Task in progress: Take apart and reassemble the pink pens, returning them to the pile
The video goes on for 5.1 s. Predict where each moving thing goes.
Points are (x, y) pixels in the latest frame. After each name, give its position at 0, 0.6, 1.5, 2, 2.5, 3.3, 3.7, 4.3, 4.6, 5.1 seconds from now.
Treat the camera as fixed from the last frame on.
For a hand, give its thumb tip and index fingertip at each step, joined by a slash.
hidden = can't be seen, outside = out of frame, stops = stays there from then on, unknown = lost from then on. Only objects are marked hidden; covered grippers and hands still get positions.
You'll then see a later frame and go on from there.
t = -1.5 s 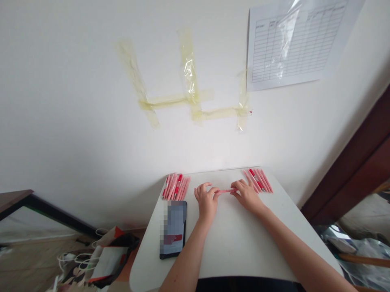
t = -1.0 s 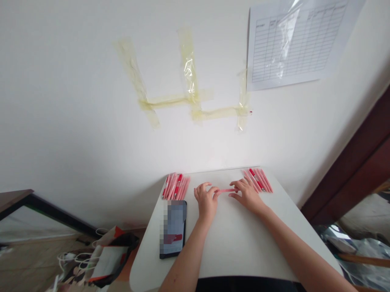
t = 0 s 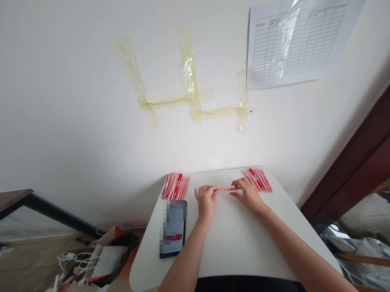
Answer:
pink pen: (225, 190) (226, 189) (225, 190) (226, 191) (226, 188) (228, 187) (235, 183) (248, 185) stops
left hand: (217, 191)/(219, 191) (217, 192)/(219, 191) (218, 192)/(220, 191) (218, 192)/(221, 192) (217, 191)/(219, 191) (217, 193)/(219, 189) (219, 194)/(219, 189) (222, 197)/(221, 192) stops
right hand: (232, 191)/(232, 187) (233, 189)/(232, 188) (232, 188)/(233, 190) (234, 186)/(234, 191) (234, 186)/(233, 187) (233, 186)/(234, 186) (242, 178)/(241, 180) (262, 168)/(254, 176) (258, 170)/(253, 178) (259, 170)/(254, 178)

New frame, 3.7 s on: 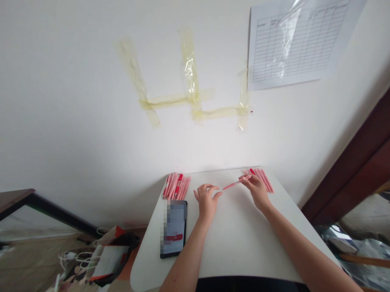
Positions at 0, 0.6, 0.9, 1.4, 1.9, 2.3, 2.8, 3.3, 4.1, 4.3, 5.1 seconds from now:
pink pen: (236, 183) (249, 185) (249, 185) (248, 185) (247, 186) (247, 186) (247, 184) (255, 173) hidden hidden hidden
left hand: (220, 194)/(220, 189) (223, 197)/(221, 192) (224, 199)/(223, 192) stops
right hand: (243, 178)/(242, 180) (263, 168)/(255, 176) (259, 170)/(254, 179) (260, 171)/(254, 178) (256, 172)/(253, 179) (256, 171)/(246, 172) (250, 174)/(247, 172) (252, 169)/(254, 171) (248, 173)/(250, 175) stops

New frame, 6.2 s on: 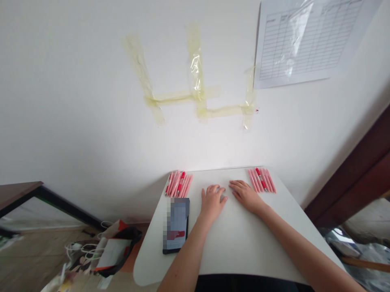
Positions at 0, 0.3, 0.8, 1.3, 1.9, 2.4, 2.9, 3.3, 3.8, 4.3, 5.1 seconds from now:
pink pen (main barrel): (190, 186) (190, 186) (189, 181) (192, 182) (215, 185) (226, 192) (225, 191) (224, 190) stops
left hand: (225, 198)/(226, 190) (219, 197)/(219, 189) (188, 186)/(188, 179) (188, 184)/(190, 178) (210, 186)/(213, 187) (221, 192)/(224, 193) (219, 195)/(220, 192) (217, 193)/(219, 191) (214, 192)/(219, 192) stops
right hand: (233, 191)/(228, 186) (233, 191)/(228, 186) (234, 192)/(228, 186) (233, 192)/(228, 186) (234, 191)/(229, 183) (234, 191)/(230, 190) (237, 188)/(233, 189) (238, 187)/(235, 186) (238, 185)/(236, 187) (237, 186)/(233, 181) (237, 187)/(234, 185)

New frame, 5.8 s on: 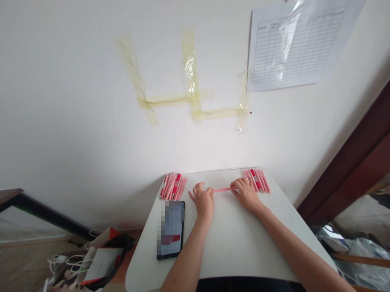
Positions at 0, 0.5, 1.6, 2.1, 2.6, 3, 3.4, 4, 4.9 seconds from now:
pink pen (main barrel): (219, 191) (219, 190) (219, 192) (220, 192) (219, 192) (218, 191) (214, 189) stops
white pen refill: hidden hidden hidden hidden hidden (225, 189) (225, 186) (218, 182) (212, 182)
right hand: (233, 189)/(231, 187) (232, 189)/(230, 188) (234, 190)/(229, 189) (231, 192)/(228, 187) (232, 190)/(230, 188) (234, 187)/(232, 186) (237, 184)/(235, 183) stops

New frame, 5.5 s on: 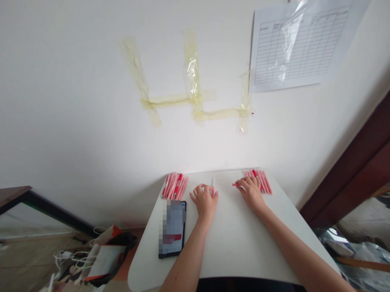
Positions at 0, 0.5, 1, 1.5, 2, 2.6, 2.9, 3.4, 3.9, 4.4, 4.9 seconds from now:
pink and red pen grip section: (236, 185) (232, 191) (230, 193) (230, 192) (232, 191) (232, 190) (232, 190) (231, 192) (232, 189) (231, 194) (231, 189)
left hand: (214, 192)/(212, 191) (222, 199)/(224, 198) (223, 198)/(223, 197) (224, 198)/(224, 198) (221, 195)/(220, 198) (219, 195)/(218, 196) (220, 195)/(218, 195) (224, 197)/(225, 194) stops
right hand: (238, 185)/(236, 184) (236, 189)/(230, 191) (236, 190)/(228, 191) (235, 190)/(229, 190) (234, 189)/(231, 189) (235, 189)/(231, 190) (235, 189)/(231, 189) (234, 191)/(229, 191) (235, 189)/(231, 188) (234, 191)/(228, 192) (236, 191)/(227, 190)

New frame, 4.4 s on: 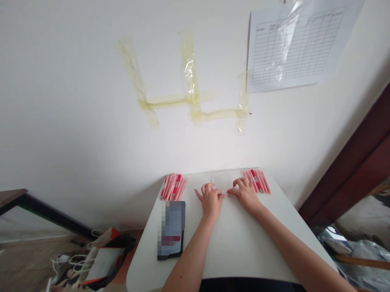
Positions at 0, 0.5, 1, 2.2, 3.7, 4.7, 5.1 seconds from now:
white pen refill: (213, 180) (213, 180) (212, 181) (216, 183) (227, 185) (216, 192) (216, 193)
left hand: (222, 197)/(222, 197) (222, 196)/(222, 196) (222, 197)/(221, 196) (213, 191)/(212, 195) (211, 191)/(213, 190) (205, 189)/(205, 190) (206, 189)/(206, 190)
right hand: (233, 191)/(228, 192) (235, 191)/(226, 190) (231, 193)/(228, 191) (235, 188)/(230, 187) (238, 185)/(234, 184) (221, 184)/(218, 187) (218, 186)/(215, 190)

